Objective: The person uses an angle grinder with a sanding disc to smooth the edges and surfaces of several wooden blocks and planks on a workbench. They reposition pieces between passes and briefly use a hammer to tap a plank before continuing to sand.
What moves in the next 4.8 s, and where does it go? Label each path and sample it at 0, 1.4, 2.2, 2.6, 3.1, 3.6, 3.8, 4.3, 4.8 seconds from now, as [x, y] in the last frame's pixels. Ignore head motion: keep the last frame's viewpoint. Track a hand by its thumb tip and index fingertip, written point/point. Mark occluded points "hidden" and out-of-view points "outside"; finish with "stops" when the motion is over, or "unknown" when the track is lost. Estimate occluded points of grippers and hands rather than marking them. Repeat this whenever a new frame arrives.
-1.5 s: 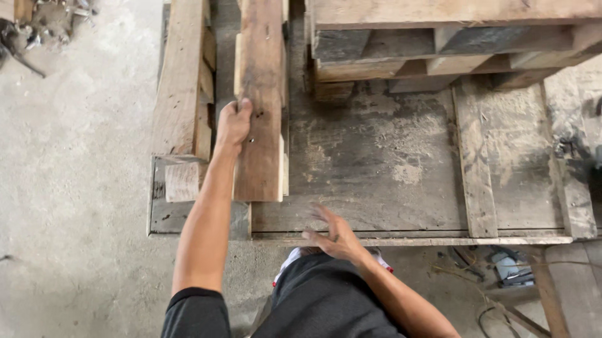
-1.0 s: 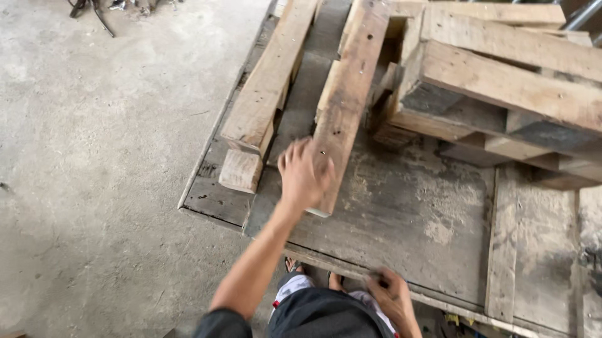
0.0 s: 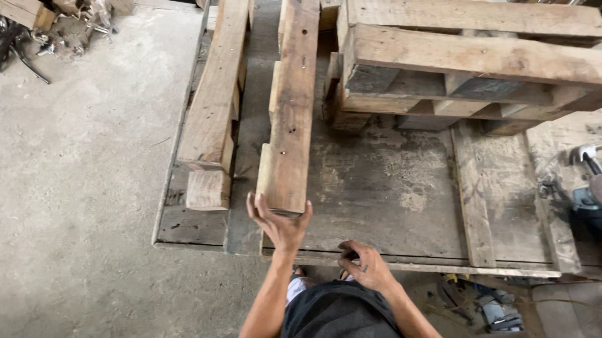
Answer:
brown plank with large pale blocks: [294, 94] [261, 103] [252, 99] stops
plank with cream and reddish blocks: hidden [297, 109] [297, 109] [298, 109] [283, 171] stops
plank with two grey blocks and one brown block: [489, 64] [489, 64] [489, 64] [489, 64] [489, 64] [489, 64] [489, 64] [489, 64] [471, 66]
left hand: [307, 201]/[258, 196] [219, 203]/[263, 198] [236, 198]/[239, 203] [276, 235]/[277, 229] [319, 229]/[324, 241] [376, 270]/[365, 247] [396, 248]/[388, 236] [433, 177]/[422, 152] [413, 88]/[436, 28]
right hand: [341, 262]/[341, 247] [369, 249]/[370, 236] [336, 236]/[339, 207] [289, 203]/[301, 176] [334, 224]/[333, 217] [401, 258]/[399, 250] [426, 247]/[423, 232] [442, 239]/[451, 220] [439, 293]/[447, 281]

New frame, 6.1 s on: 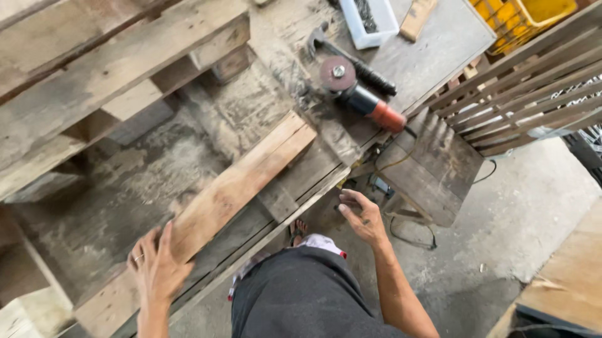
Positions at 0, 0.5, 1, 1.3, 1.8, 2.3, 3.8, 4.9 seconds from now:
plank with two grey blocks and one brown block: [209, 214] [207, 209] [206, 206] [206, 206] [202, 209] [200, 212] stops
claw hammer with black grip: [350, 62] [341, 61] [382, 38] [399, 119] [265, 205] [262, 209] [397, 158] [385, 86]
red and black angle grinder: [362, 99] [362, 99] [362, 99] [362, 99] [362, 99] [362, 99] [362, 99] [341, 97]
left hand: [189, 265]/[168, 223] [178, 258]/[149, 225] [187, 255]/[153, 219] [191, 256]/[145, 219] [193, 244]/[156, 211] [195, 240]/[159, 209] [273, 243]/[272, 256] [265, 238]/[251, 232]
right hand: [340, 205]/[342, 189] [346, 86]/[352, 66] [392, 54]/[398, 46] [391, 131]/[393, 111] [288, 220]/[289, 209] [284, 221]/[280, 207] [397, 176]/[399, 174] [336, 124]/[349, 90]

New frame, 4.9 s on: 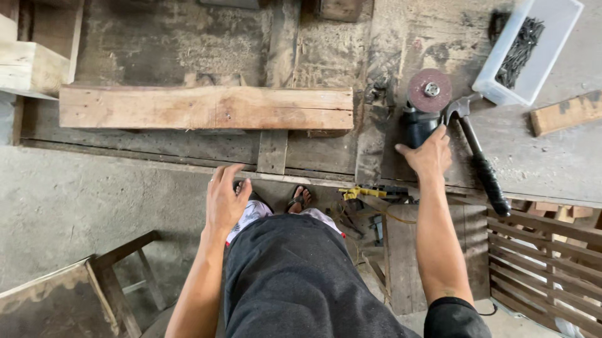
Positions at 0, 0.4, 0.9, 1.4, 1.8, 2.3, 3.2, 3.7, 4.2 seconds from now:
plank with two grey blocks and one brown block: [212, 108] [217, 106] [225, 103] [245, 146] [252, 134] [253, 133] [193, 129] [161, 125] [161, 125]
red and black angle grinder: [424, 127] [427, 143] [402, 242] [358, 268] [347, 257] [340, 254] [336, 259] [269, 224] [284, 202]
left hand: [247, 181]/[241, 166] [196, 140]/[186, 104] [184, 121]/[203, 89] [200, 129]/[227, 124] [205, 125]/[231, 115] [212, 124]/[236, 112] [156, 119]/[161, 105] [256, 282]/[290, 229] [294, 236]/[287, 198]
right hand: [398, 147]/[440, 129] [415, 147]/[428, 139] [396, 249]/[405, 239] [353, 276]/[368, 265] [344, 268]/[359, 255] [335, 266]/[357, 248] [339, 276]/[355, 258] [307, 250]/[318, 212] [295, 207]/[332, 187]

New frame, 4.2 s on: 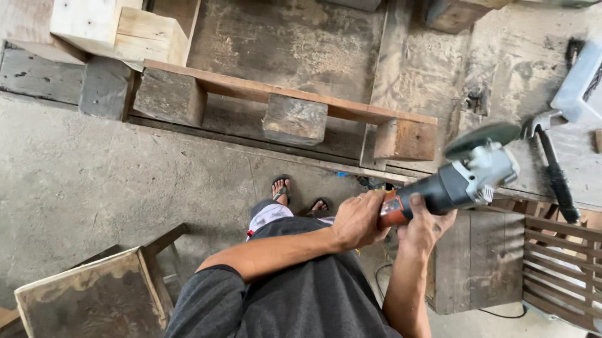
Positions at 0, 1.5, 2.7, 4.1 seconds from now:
plank with two grey blocks and one brown block: [296, 111] [296, 111] [296, 111] [310, 112]
red and black angle grinder: [442, 191] [462, 220] [460, 217] [474, 197]
left hand: [389, 228]/[386, 192] [386, 252]/[388, 226] [454, 300]/[453, 286] [303, 160]/[315, 105]
right hand: [414, 198]/[444, 183] [462, 221]/[460, 205] [434, 225]/[475, 222] [453, 209]/[486, 196]

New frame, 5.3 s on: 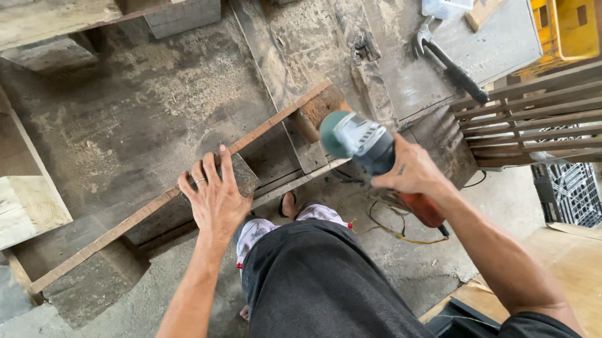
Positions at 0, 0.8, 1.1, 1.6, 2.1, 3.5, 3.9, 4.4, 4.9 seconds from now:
red and black angle grinder: [381, 158] [409, 142] [387, 114] [390, 112] [391, 112] [378, 131] [374, 115] [369, 111] [380, 101]
right hand: [377, 180]/[392, 142] [402, 161]/[414, 128] [385, 137]/[397, 111] [386, 136]/[398, 109] [387, 136]/[400, 106] [378, 153]/[383, 115] [370, 134]/[385, 100] [366, 135]/[379, 100] [371, 125]/[392, 94]

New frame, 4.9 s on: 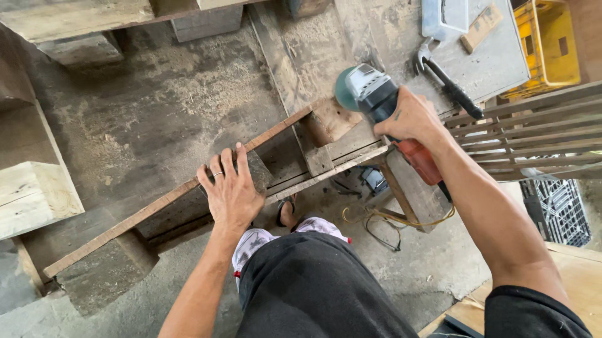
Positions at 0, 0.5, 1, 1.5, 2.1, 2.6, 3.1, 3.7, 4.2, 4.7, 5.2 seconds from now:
red and black angle grinder: [386, 111] [383, 109] [366, 119] [375, 110] [367, 121] [376, 109] [374, 108] [374, 112] [381, 117] [364, 114] [373, 110]
right hand: [377, 132]/[396, 105] [375, 133]/[394, 102] [366, 136]/[384, 106] [368, 136]/[384, 109] [366, 140]/[386, 110] [366, 134]/[387, 105] [365, 132]/[385, 104] [365, 136]/[387, 107] [371, 141]/[392, 115] [362, 135]/[381, 104] [367, 134]/[386, 105]

